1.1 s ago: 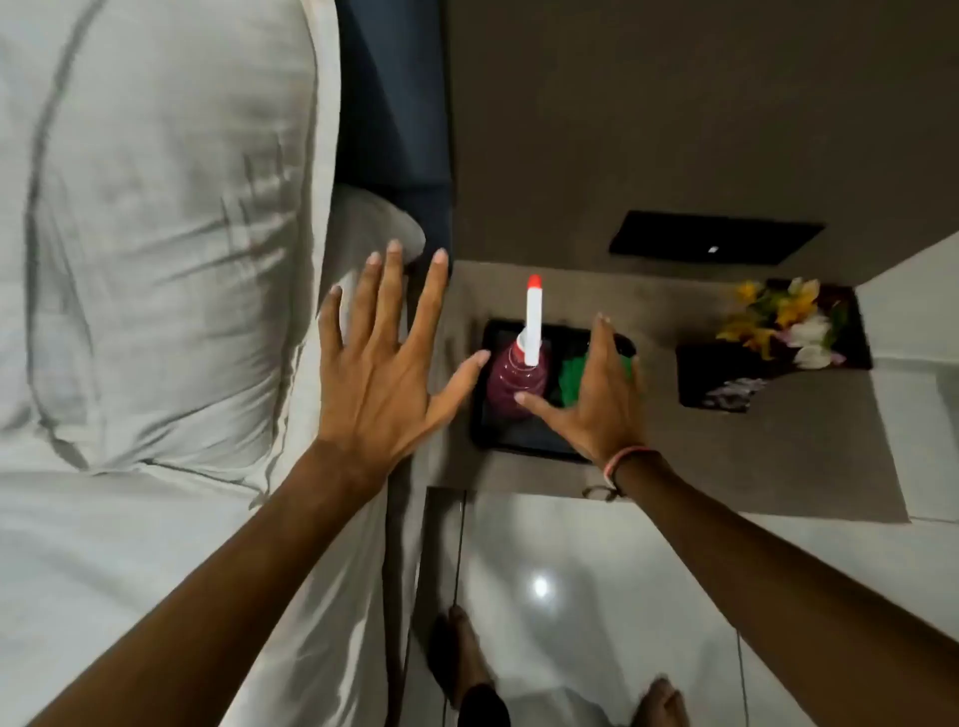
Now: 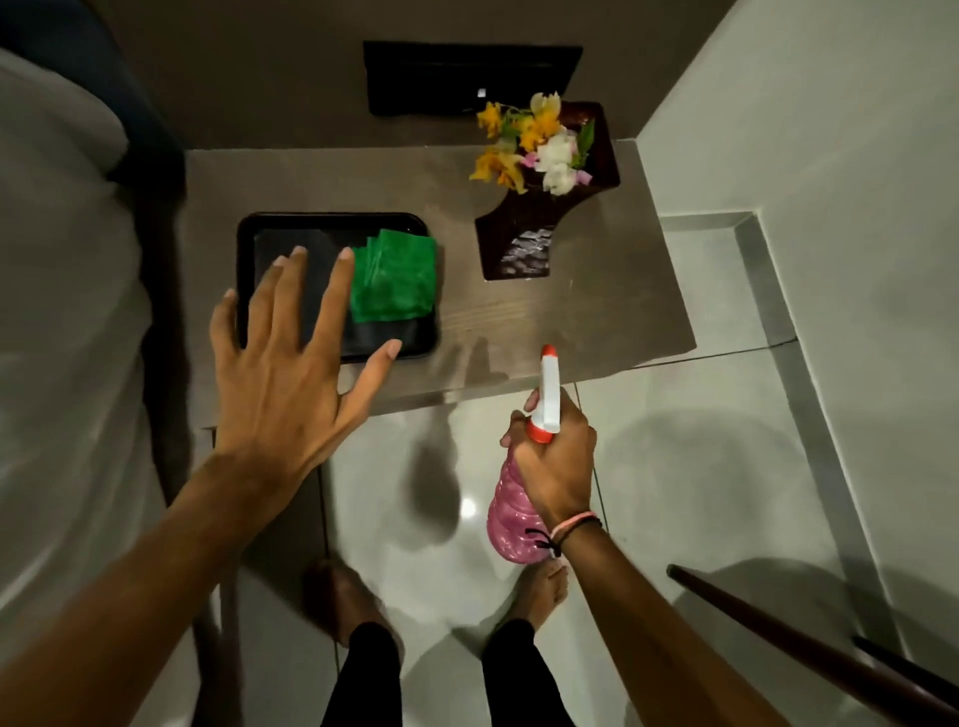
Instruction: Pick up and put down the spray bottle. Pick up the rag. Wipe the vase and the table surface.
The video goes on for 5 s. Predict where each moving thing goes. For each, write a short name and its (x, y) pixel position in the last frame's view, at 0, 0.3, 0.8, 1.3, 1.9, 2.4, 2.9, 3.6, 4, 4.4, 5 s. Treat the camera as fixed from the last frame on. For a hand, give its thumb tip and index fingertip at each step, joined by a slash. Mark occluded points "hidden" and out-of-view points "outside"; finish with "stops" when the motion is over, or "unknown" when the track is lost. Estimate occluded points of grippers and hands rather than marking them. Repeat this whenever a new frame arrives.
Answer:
pink spray bottle with white and red nozzle: (526, 483) (521, 474) (311, 283) (241, 252) stops
folded green rag: (394, 277) (394, 277) (394, 277) (394, 277) (393, 270) (384, 275) (435, 289) (550, 334) (565, 351) (548, 369) (588, 234)
left hand: (384, 344)/(331, 258) (379, 342)/(320, 248) (191, 267)/(116, 178) (119, 250)/(43, 184) (384, 279)/(353, 273) (373, 292)/(362, 301) (402, 297)/(397, 272) (535, 317)/(524, 290) (637, 198)/(616, 83) (603, 160)/(607, 95) (614, 119)/(608, 65)
right hand: (513, 416)/(522, 404) (505, 413)/(514, 403) (258, 228)/(295, 191) (179, 240)/(228, 160) (435, 273)/(446, 254) (407, 272)/(422, 267) (438, 290)/(440, 275) (546, 351)/(556, 315) (562, 350)/(568, 329) (545, 381)/(565, 342) (569, 276)/(613, 215)

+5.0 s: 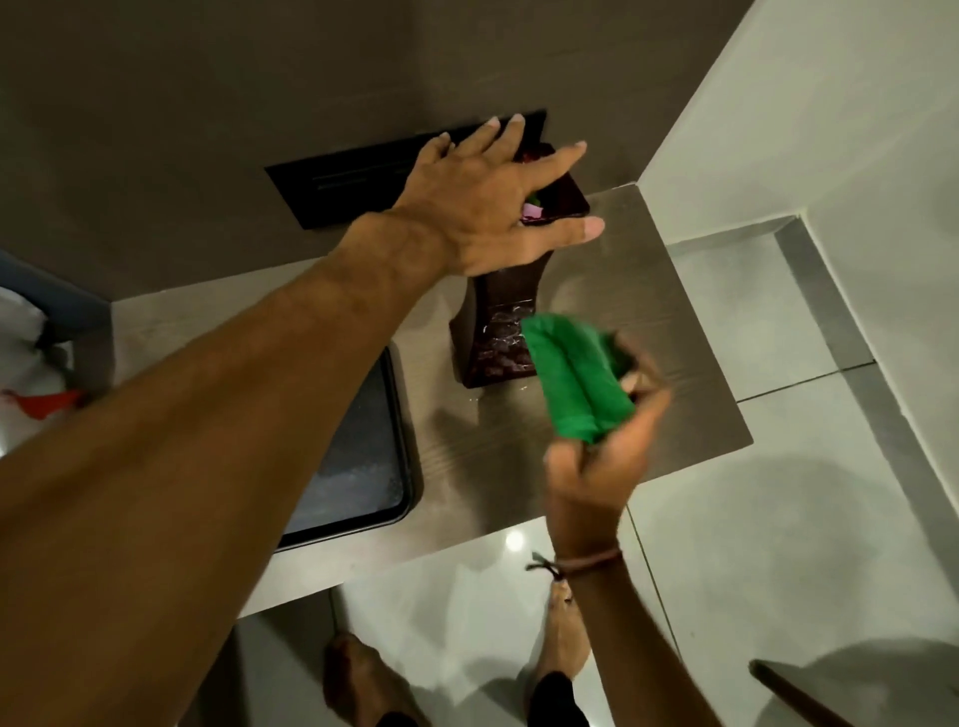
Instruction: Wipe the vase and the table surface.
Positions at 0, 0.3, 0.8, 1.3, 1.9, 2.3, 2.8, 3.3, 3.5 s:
folded green rag: (578, 378) (500, 337) (569, 348) (507, 441) (477, 466) (633, 357) (577, 324) (615, 337) (535, 327)
left hand: (591, 226)/(577, 140) (585, 217)/(571, 134) (585, 213)/(574, 131) (583, 215)/(571, 134) (582, 182)/(575, 95) (589, 230)/(584, 148) (593, 238)/(589, 155) (597, 243)/(594, 162) (596, 250)/(589, 164)
right hand: (561, 430)/(609, 356) (496, 355)/(521, 294) (564, 381)/(606, 307) (510, 470)/(498, 414) (497, 505)/(453, 458) (619, 385)/(658, 355) (571, 345)/(590, 297) (579, 371)/(634, 340) (502, 365)/(558, 315)

